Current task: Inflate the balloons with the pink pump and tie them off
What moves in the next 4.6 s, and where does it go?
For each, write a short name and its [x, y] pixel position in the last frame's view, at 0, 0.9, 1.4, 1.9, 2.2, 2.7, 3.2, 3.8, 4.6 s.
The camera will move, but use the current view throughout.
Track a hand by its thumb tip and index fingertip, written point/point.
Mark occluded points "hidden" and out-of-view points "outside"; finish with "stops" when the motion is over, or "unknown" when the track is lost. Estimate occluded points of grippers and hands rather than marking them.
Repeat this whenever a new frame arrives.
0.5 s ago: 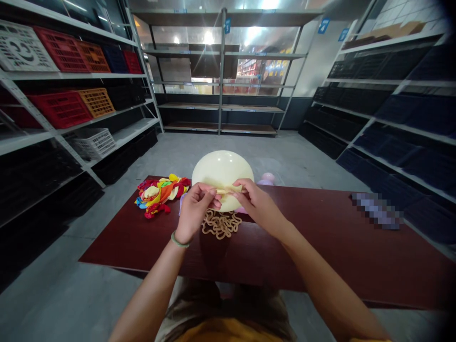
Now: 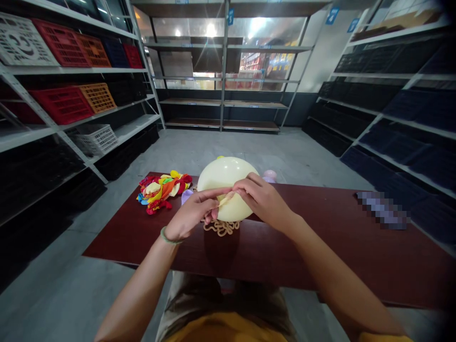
cream balloon: [228, 185] [223, 189] [226, 190] [229, 194] [236, 200] [237, 202] [246, 205] [242, 207] [239, 210]
short piece of tan rope: [226, 199] [223, 206] [220, 203] [223, 208] [227, 214] [218, 219] [221, 209] [221, 207] [215, 207]
left hand: [220, 203]/[229, 192] [225, 213]/[223, 219] [218, 199]/[211, 215] [224, 204]/[217, 219] [232, 222]/[224, 235] [220, 205]/[221, 224] [220, 205]/[219, 212] [225, 210]/[222, 212] [218, 203]/[213, 202]
right hand: [240, 189]/[234, 194] [228, 199]/[226, 206] [232, 200]/[219, 199] [236, 197]/[219, 192] [216, 197]/[213, 194] [223, 200]/[219, 191] [237, 211]/[235, 214] [227, 202]/[227, 205] [224, 206]/[225, 213]

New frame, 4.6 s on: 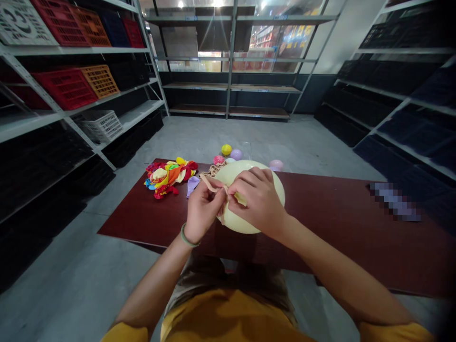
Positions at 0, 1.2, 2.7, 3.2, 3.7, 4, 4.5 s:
cream balloon: [248, 196] [252, 209] [244, 127] [243, 146] [248, 148] [253, 146] [253, 151]
short piece of tan rope: [223, 192] [229, 193] [216, 180] [233, 193] [236, 188] [238, 188] [246, 187]
left hand: [226, 188]/[221, 188] [225, 191]/[219, 193] [229, 180]/[223, 184] [240, 195]/[237, 200] [243, 192]/[238, 193] [244, 195]/[241, 189] [238, 169]/[220, 143]
right hand: [232, 191]/[233, 198] [248, 180]/[244, 184] [286, 164]/[311, 143] [271, 181]/[290, 145] [269, 173]/[282, 153] [273, 169]/[283, 151] [270, 170]/[280, 154]

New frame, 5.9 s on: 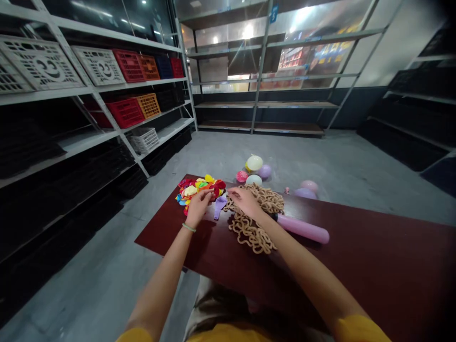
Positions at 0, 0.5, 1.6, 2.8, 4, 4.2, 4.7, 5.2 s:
lilac balloon: [219, 205] [219, 204] [245, 215] [218, 201] [219, 160] [210, 165] [231, 180] [206, 165]
pink hand pump: [298, 227] [298, 227] [304, 229] [268, 234] [272, 243] [279, 255] [264, 244] [275, 267]
left hand: [212, 193]/[214, 191] [201, 205]/[205, 208] [251, 213]/[253, 209] [228, 202]/[223, 195] [220, 173]/[226, 180] [216, 175]/[221, 181] [238, 193]/[241, 200] [214, 175]/[217, 181]
right hand: [230, 195]/[225, 193] [216, 214]/[214, 216] [279, 231]/[271, 224] [274, 244]/[266, 226] [279, 263]/[278, 234] [287, 275]/[284, 244] [267, 263]/[265, 237] [280, 291]/[275, 258]

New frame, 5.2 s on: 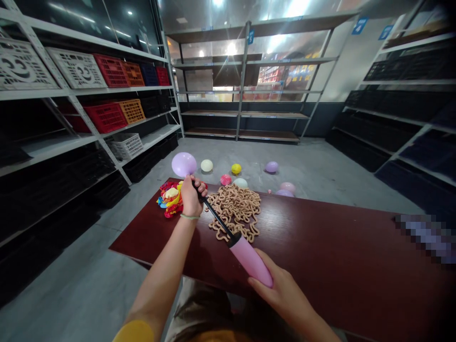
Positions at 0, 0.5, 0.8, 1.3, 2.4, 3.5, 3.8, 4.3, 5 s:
lilac balloon: [185, 165] [204, 177] [185, 167] [209, 173] [188, 166] [185, 172] [208, 178] [183, 165] [171, 171]
pink hand pump: [247, 256] [237, 243] [249, 258] [241, 244] [258, 255] [249, 252] [239, 239] [251, 252] [242, 251]
left hand: [192, 174]/[195, 179] [210, 190]/[211, 197] [193, 177]/[195, 184] [214, 190]/[215, 196] [200, 182]/[200, 187] [199, 189]/[199, 194] [213, 197]/[215, 204] [194, 184]/[194, 188] [197, 192]/[198, 197]
right hand: [251, 277]/[249, 249] [240, 261]/[239, 237] [255, 279]/[250, 250] [247, 265]/[244, 240] [266, 280]/[260, 247] [256, 272]/[251, 244] [241, 255]/[239, 232] [259, 272]/[254, 242] [249, 272]/[245, 240]

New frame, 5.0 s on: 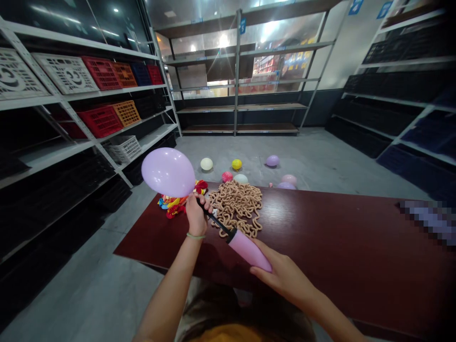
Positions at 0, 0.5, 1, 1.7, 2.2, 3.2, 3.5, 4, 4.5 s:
lilac balloon: [168, 172] [169, 178] [161, 170] [188, 174] [174, 172] [188, 169] [196, 173] [201, 173] [214, 173]
pink hand pump: [246, 248] [237, 241] [251, 250] [238, 241] [252, 250] [274, 226] [258, 209] [258, 202] [253, 206]
left hand: [197, 191]/[198, 197] [197, 194]/[199, 200] [194, 188]/[195, 193] [203, 196]/[205, 203] [193, 193]/[195, 197] [204, 194]/[209, 198] [206, 199]/[211, 202] [208, 199]/[213, 205] [217, 202]/[219, 209]
right hand: [254, 268]/[248, 237] [242, 257]/[239, 231] [259, 270]/[252, 240] [245, 259]/[241, 230] [258, 266]/[252, 239] [284, 242]/[282, 221] [270, 216]/[264, 203] [267, 212]/[263, 200] [261, 215]/[259, 201]

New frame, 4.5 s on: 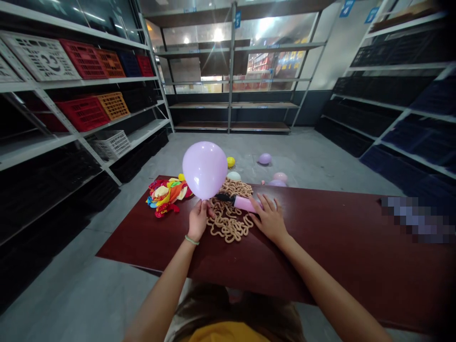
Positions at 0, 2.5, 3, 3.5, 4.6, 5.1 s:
lilac balloon: [205, 170] [253, 282] [234, 277] [168, 229] [221, 229] [266, 238]
pink hand pump: [244, 203] [243, 213] [243, 213] [243, 213] [243, 213] hidden
short piece of tan rope: hidden hidden hidden hidden [248, 179] [235, 185]
left hand: [207, 200]/[210, 208] [214, 226]/[219, 221] [201, 222]/[200, 224] [117, 204]/[119, 202] [185, 198]/[186, 200] [232, 205]/[234, 208]

